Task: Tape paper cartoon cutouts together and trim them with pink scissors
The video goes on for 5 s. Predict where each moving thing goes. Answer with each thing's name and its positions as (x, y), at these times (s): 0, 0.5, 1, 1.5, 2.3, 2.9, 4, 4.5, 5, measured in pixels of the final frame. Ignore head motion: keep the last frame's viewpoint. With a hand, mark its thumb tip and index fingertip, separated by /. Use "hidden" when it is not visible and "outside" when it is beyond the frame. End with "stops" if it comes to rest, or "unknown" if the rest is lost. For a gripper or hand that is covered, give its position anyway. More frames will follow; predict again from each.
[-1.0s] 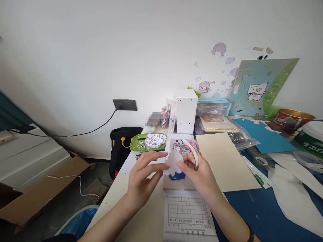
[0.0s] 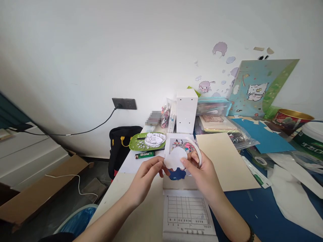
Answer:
blue cartoon character paper cutout: (175, 159) (175, 168) (169, 167) (163, 154) (165, 163) (165, 163) (172, 165) (171, 164) (169, 162)
white tape roll: (191, 154) (187, 163) (181, 166) (200, 195) (188, 195) (188, 196) (196, 201) (197, 200) (195, 201)
left hand: (166, 162)/(171, 174) (169, 166)/(168, 175) (164, 164)/(160, 172) (160, 154)/(155, 159) (164, 157)/(171, 167) (165, 157)/(171, 169) (170, 163)/(172, 173) (168, 160)/(168, 171) (166, 159)/(166, 170)
right hand: (183, 159)/(198, 164) (195, 151)/(198, 169) (188, 155)/(181, 153) (193, 162)/(187, 169) (173, 165)/(170, 173) (173, 165)/(170, 173) (170, 171)/(170, 181) (170, 171)/(173, 183) (170, 170)/(174, 184)

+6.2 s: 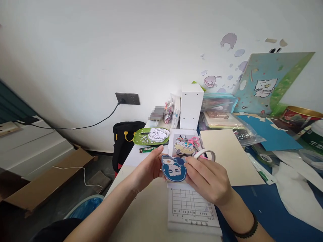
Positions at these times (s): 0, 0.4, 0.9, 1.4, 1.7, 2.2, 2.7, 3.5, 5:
blue cartoon character paper cutout: (174, 169) (165, 179) (178, 182) (165, 179) (166, 177) (179, 174) (176, 171) (174, 168) (175, 172)
white tape roll: (204, 160) (196, 157) (191, 155) (196, 159) (201, 158) (193, 150) (187, 152) (172, 158) (172, 178)
pink-handled scissors: (197, 154) (197, 154) (197, 154) (197, 154) (197, 154) (197, 154) (197, 154) (201, 155) (204, 184)
left hand: (166, 145)/(173, 165) (171, 164)/(175, 176) (184, 182)/(183, 178) (174, 168)/(179, 169) (174, 171)/(177, 171) (184, 173)/(181, 173) (181, 167)/(181, 168) (176, 162)/(177, 166) (175, 167)/(179, 171)
right hand: (187, 170)/(184, 169) (180, 173)/(175, 170) (187, 164)/(179, 156) (185, 170)/(191, 151) (185, 172)/(189, 159) (188, 163)/(188, 145) (186, 167)/(187, 148) (201, 155)/(201, 157) (203, 202)/(195, 201)

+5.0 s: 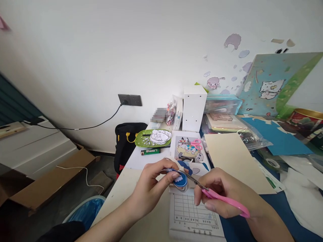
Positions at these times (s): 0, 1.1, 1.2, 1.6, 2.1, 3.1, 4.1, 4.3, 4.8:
blue cartoon character paper cutout: (177, 178) (179, 182) (180, 183) (172, 176) (162, 173) (173, 166) (174, 158) stops
white tape roll: (174, 184) (176, 183) (177, 183) (182, 183) (172, 178) (191, 163) (192, 162) (190, 163) (188, 169)
pink-handled scissors: (208, 192) (212, 180) (215, 171) (200, 163) (195, 166) hidden (197, 169) stops
left hand: (177, 172)/(181, 177) (184, 175)/(182, 182) (185, 176)/(183, 183) (175, 169)/(176, 177) (168, 164)/(168, 168) (174, 165)/(183, 164) (177, 163)/(180, 162) (176, 162)/(178, 162) (176, 163)/(177, 160)
right hand: (206, 210)/(198, 209) (199, 192)/(200, 188) (199, 177)/(200, 176) (196, 164)/(199, 162) (196, 163)/(197, 159) (186, 165)/(188, 161) (204, 152)/(199, 159) (202, 154)/(192, 149) (199, 154)/(193, 154)

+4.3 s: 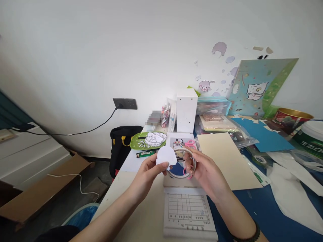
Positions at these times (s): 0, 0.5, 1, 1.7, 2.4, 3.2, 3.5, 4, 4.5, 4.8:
blue cartoon character paper cutout: (166, 157) (165, 158) (163, 159) (174, 167) (176, 171) stops
white tape roll: (181, 163) (180, 168) (197, 171) (202, 204) (201, 203) (201, 203) (201, 203) (204, 207) hidden hidden
left hand: (168, 162)/(170, 162) (168, 163)/(170, 160) (167, 163)/(167, 159) (171, 166)/(170, 164) (172, 168)/(180, 167) (173, 177)/(184, 166) (177, 177)/(183, 166) (174, 174)/(181, 167) (173, 171)/(176, 163) (174, 173)/(176, 165)
right hand: (192, 153)/(184, 149) (189, 154)/(185, 154) (201, 160)/(200, 164) (183, 174)/(185, 182) (179, 174)/(179, 182) (179, 174)/(179, 182) (180, 174)/(179, 181) (186, 180)/(181, 184) (184, 179)/(194, 191) (185, 178)/(194, 190)

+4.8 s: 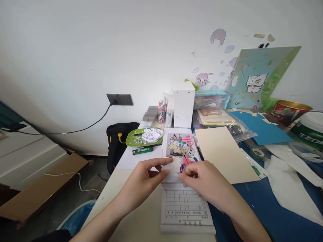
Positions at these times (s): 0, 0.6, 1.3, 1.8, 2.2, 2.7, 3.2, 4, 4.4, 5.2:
blue cartoon character paper cutout: (172, 169) (174, 171) (169, 181) (163, 184) (172, 187) (168, 185) (172, 176) (166, 173) (164, 175) (164, 176)
white tape roll: hidden hidden (199, 150) (190, 151) (179, 163) (168, 169) (157, 161) (153, 159) stops
pink-handled scissors: (185, 160) (185, 160) (185, 160) (185, 160) (185, 160) (185, 160) (186, 158) (197, 176) (197, 188) (192, 194)
left hand: (170, 170)/(172, 162) (173, 174)/(176, 162) (158, 150)/(172, 172) (168, 173)/(169, 180) (173, 181)/(174, 180) (168, 169)/(171, 176) (170, 167)/(172, 172) (163, 168)/(164, 171) (161, 169)/(163, 172) (164, 171)/(164, 175)
right hand: (182, 175)/(192, 187) (184, 173)/(192, 187) (185, 170)/(180, 168) (179, 170)/(172, 168) (178, 168)/(170, 164) (187, 167)/(180, 151) (189, 162)/(189, 161) (189, 197)/(191, 182) (193, 203)/(190, 204) (184, 213)/(182, 211)

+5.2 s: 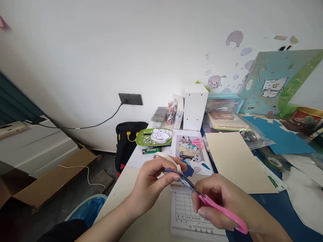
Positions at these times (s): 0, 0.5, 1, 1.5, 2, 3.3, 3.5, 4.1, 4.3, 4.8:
blue cartoon character paper cutout: (179, 177) (180, 179) (184, 178) (185, 181) (183, 176) (186, 166) (185, 166) (177, 178) (172, 177) (170, 171)
white tape roll: (168, 161) (168, 162) (166, 164) (175, 173) (177, 170) (198, 156) (198, 159) (192, 165) (192, 168) (206, 193)
pink-handled scissors: (207, 200) (208, 199) (225, 172) (196, 161) hidden (201, 171) stops
left hand: (180, 173)/(180, 177) (181, 174)/(181, 177) (184, 175)/(185, 178) (182, 172)/(184, 176) (179, 169)/(182, 174) (180, 162)/(179, 168) (177, 159)/(178, 167) (176, 162)/(177, 173) (175, 160)/(177, 172) (174, 158)/(170, 165)
right hand: (199, 218)/(197, 216) (198, 214)/(198, 215) (209, 180)/(210, 177) (193, 165)/(194, 159) (184, 173)/(181, 184) (198, 159)/(210, 166) (214, 151)/(208, 169) (204, 155)/(196, 149) (202, 161)/(199, 156) (207, 158)/(208, 162)

